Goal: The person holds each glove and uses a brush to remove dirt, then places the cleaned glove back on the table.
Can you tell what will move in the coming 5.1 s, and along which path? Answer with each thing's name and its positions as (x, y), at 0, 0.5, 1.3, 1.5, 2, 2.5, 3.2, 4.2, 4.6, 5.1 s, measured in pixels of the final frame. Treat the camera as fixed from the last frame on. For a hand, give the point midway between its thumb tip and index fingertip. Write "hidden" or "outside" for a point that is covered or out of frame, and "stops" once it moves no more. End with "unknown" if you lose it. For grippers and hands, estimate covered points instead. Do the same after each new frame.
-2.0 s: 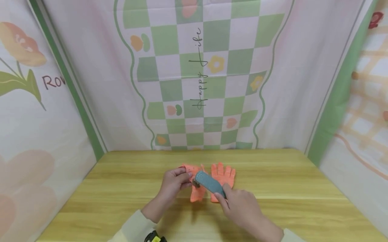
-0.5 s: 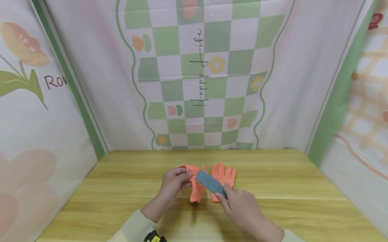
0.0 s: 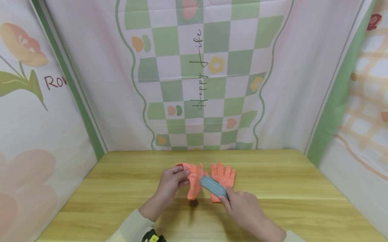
teal scrub brush: (214, 187) (217, 178) (211, 183) (213, 186) (217, 179) (208, 182) (214, 186) (211, 182) (211, 184) (220, 187)

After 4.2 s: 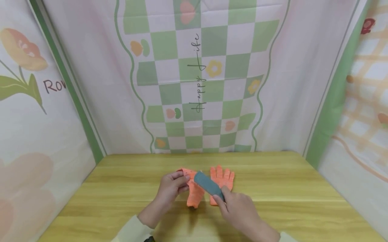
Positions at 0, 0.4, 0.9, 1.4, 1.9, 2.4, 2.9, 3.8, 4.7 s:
teal scrub brush: (209, 185) (209, 187) (218, 189) (217, 179) (219, 180) (213, 182) (209, 187) (207, 184) (214, 199)
right hand: (226, 200) (227, 201) (234, 201) (233, 192) (235, 193) (229, 196) (225, 202) (224, 198) (230, 207)

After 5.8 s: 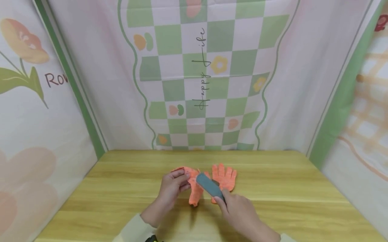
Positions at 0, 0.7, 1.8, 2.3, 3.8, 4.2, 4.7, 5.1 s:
orange knit glove: (195, 184) (194, 183) (201, 189) (203, 189) (205, 194) (203, 193) (206, 183) (207, 181)
teal scrub brush: (210, 186) (223, 188) (207, 172) (206, 175) (207, 177) (211, 178) (221, 176) (223, 174)
left hand: (198, 173) (196, 172) (207, 178) (209, 179) (206, 178) (201, 182) (205, 192) (212, 192)
right hand: (227, 201) (239, 201) (218, 185) (215, 186) (216, 191) (218, 192) (223, 185) (223, 182)

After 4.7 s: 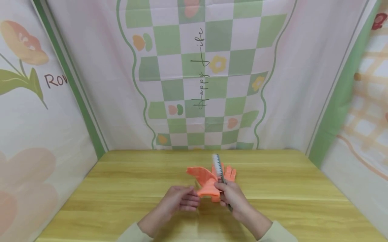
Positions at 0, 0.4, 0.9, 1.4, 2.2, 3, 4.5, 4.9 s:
orange knit glove: (206, 182) (207, 180) (203, 181) (201, 180) (201, 179) (197, 183) stops
teal scrub brush: (220, 175) (222, 173) (219, 176) (217, 178) (219, 179) (218, 177) (216, 192) (220, 186)
left hand: (205, 191) (211, 190) (208, 182) (205, 182) (204, 181) (201, 179) stops
right hand: (223, 184) (223, 180) (220, 185) (219, 187) (221, 188) (228, 191) (233, 204) (234, 201)

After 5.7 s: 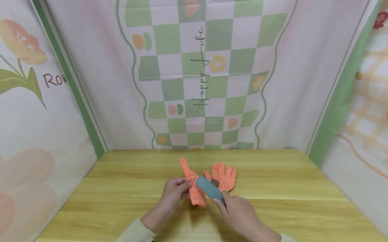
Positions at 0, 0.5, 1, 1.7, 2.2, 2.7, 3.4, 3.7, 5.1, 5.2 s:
teal scrub brush: (210, 188) (213, 192) (215, 184) (209, 185) (209, 185) (209, 185) (217, 182) (209, 183) (213, 181) (209, 183)
right hand: (225, 203) (228, 203) (229, 198) (224, 200) (224, 200) (225, 199) (230, 196) (224, 198) (228, 196) (225, 198)

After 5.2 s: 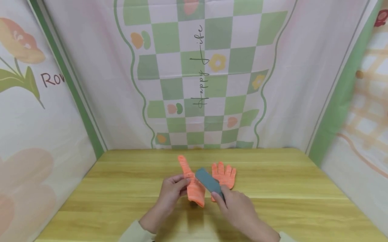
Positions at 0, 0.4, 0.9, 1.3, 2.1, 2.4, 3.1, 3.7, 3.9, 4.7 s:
teal scrub brush: (209, 182) (207, 186) (216, 190) (216, 182) (206, 188) (207, 189) (211, 182) (206, 187) (208, 189) (211, 183)

